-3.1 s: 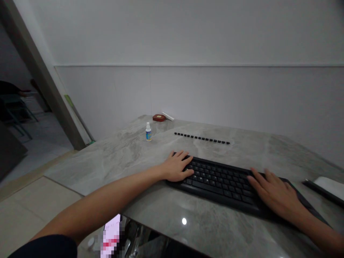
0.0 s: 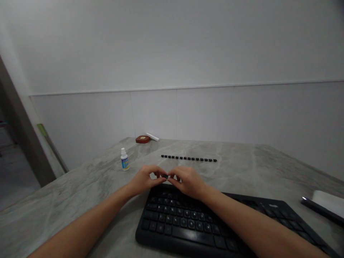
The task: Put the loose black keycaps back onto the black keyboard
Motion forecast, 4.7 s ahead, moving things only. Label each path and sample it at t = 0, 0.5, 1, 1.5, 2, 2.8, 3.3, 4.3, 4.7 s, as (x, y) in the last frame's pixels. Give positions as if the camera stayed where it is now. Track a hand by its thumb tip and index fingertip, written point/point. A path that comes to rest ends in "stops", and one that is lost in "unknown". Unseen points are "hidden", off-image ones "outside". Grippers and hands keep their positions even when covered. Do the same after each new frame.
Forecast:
black keycap: (167, 176) (161, 186) (160, 187) (161, 188) hidden hidden hidden hidden hidden
black keycap: (162, 156) (162, 156) (162, 156) (162, 156) (162, 156) (162, 156) (162, 156) (157, 169) (165, 177)
left hand: (166, 179)/(167, 177) (163, 190)/(165, 188) (161, 189)/(164, 188) (163, 190)/(161, 190) (164, 187)/(163, 190) (158, 175)/(160, 177) (160, 157)/(164, 152) (156, 171)/(159, 170) (164, 180)/(168, 177)
right hand: (169, 180)/(168, 178) (172, 186)/(163, 186) (174, 188)/(159, 189) (175, 188)/(160, 189) (176, 190)/(162, 191) (178, 179)/(164, 176) (179, 177)/(170, 175) (176, 187)/(159, 187) (171, 180)/(166, 168)

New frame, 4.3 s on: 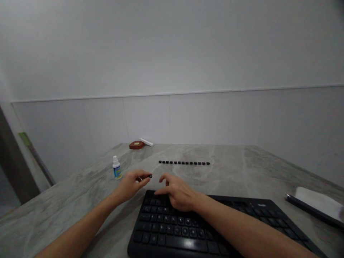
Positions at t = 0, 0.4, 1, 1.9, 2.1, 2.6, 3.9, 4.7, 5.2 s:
black keycap: (150, 176) (158, 183) (160, 181) (158, 193) (158, 193) (158, 193) (159, 195) hidden hidden
left hand: (150, 178)/(152, 176) (157, 187)/(161, 183) (160, 184)/(161, 181) (152, 194)/(158, 197) (153, 194)/(159, 196) (152, 194)/(159, 196) (151, 194)/(161, 197) (146, 181)/(149, 177) (154, 161)/(152, 158)
right hand: (169, 193)/(153, 194) (164, 186)/(158, 174) (163, 185)/(158, 182) (163, 197)/(159, 199) (163, 196)/(159, 199) (163, 197)/(159, 199) (163, 196)/(162, 201) (181, 177)/(181, 184) (179, 182)/(180, 187)

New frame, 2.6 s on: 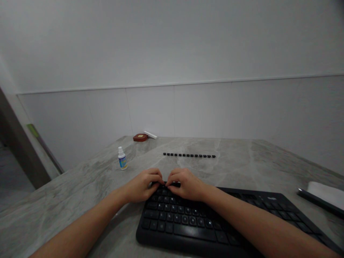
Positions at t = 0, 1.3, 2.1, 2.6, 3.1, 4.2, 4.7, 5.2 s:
black keycap: (164, 154) (164, 154) (164, 154) (164, 154) (164, 154) (159, 152) (171, 171) (172, 171)
left hand: (159, 184)/(165, 187) (158, 185)/(167, 187) (151, 172)/(154, 168) (158, 154)/(156, 150) (163, 155)/(165, 150) (161, 153)/(161, 154) (169, 172)/(171, 167) (170, 174)/(171, 172)
right hand: (169, 188)/(165, 190) (170, 187)/(168, 191) (186, 169)/(187, 176) (185, 174)/(185, 179) (185, 175)/(185, 179) (184, 174)/(184, 177) (173, 175)/(170, 172) (174, 175)/(173, 173)

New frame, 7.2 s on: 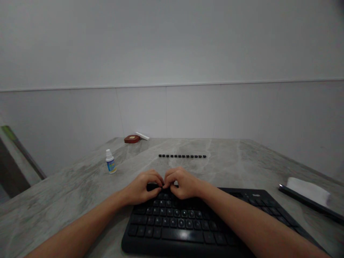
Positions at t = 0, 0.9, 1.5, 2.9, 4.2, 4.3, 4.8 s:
black keycap: (160, 156) (160, 156) (160, 156) (159, 176) (167, 187) stops
left hand: (160, 189)/(163, 191) (161, 195)/(165, 197) (147, 160)/(146, 164) (157, 175)/(158, 173) (165, 190)/(164, 194) stops
right hand: (173, 187)/(164, 192) (172, 191)/(167, 197) (178, 171)/(171, 174) (175, 171)/(168, 171) (170, 189)/(168, 188) (170, 189)/(168, 188) (170, 192)/(168, 189)

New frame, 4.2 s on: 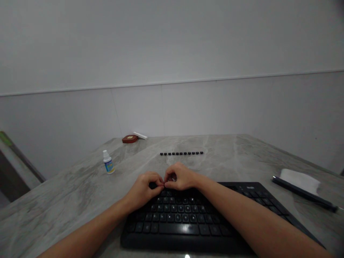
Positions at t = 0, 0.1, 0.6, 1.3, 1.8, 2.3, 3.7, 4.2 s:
left hand: (162, 187)/(161, 191) (162, 187)/(161, 192) (162, 187)/(162, 191) (163, 188)/(162, 195) (158, 177)/(155, 188) (144, 165)/(142, 176) (149, 177)/(151, 173) (149, 160)/(149, 157)
right hand: (167, 186)/(165, 185) (167, 186)/(165, 186) (168, 189)/(166, 187) (167, 185)/(165, 184) (169, 184)/(168, 182) (175, 182)/(175, 183) (178, 184)/(184, 190) (180, 184)/(183, 191)

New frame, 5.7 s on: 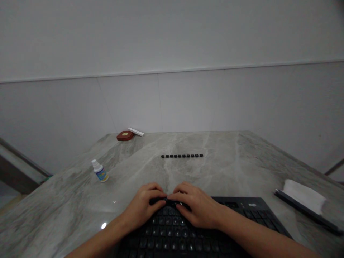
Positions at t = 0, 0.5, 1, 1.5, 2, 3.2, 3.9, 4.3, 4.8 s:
black keycap: (163, 156) (163, 156) (163, 156) (163, 156) (163, 156) (163, 156) (163, 157) (162, 158) (177, 199)
left hand: (166, 201)/(169, 200) (165, 203)/(173, 203) (165, 204)/(171, 205) (156, 205)/(165, 209) (159, 205)/(165, 212) (153, 186)/(158, 187) (162, 159)/(163, 154) (163, 160)/(163, 160) (174, 204)/(180, 203)
right hand: (179, 206)/(166, 200) (178, 206)/(167, 204) (179, 205)/(167, 204) (182, 206)/(168, 205) (182, 207)/(169, 208) (189, 188)/(181, 190) (190, 191)/(182, 193) (190, 190)/(181, 192) (185, 198)/(174, 198)

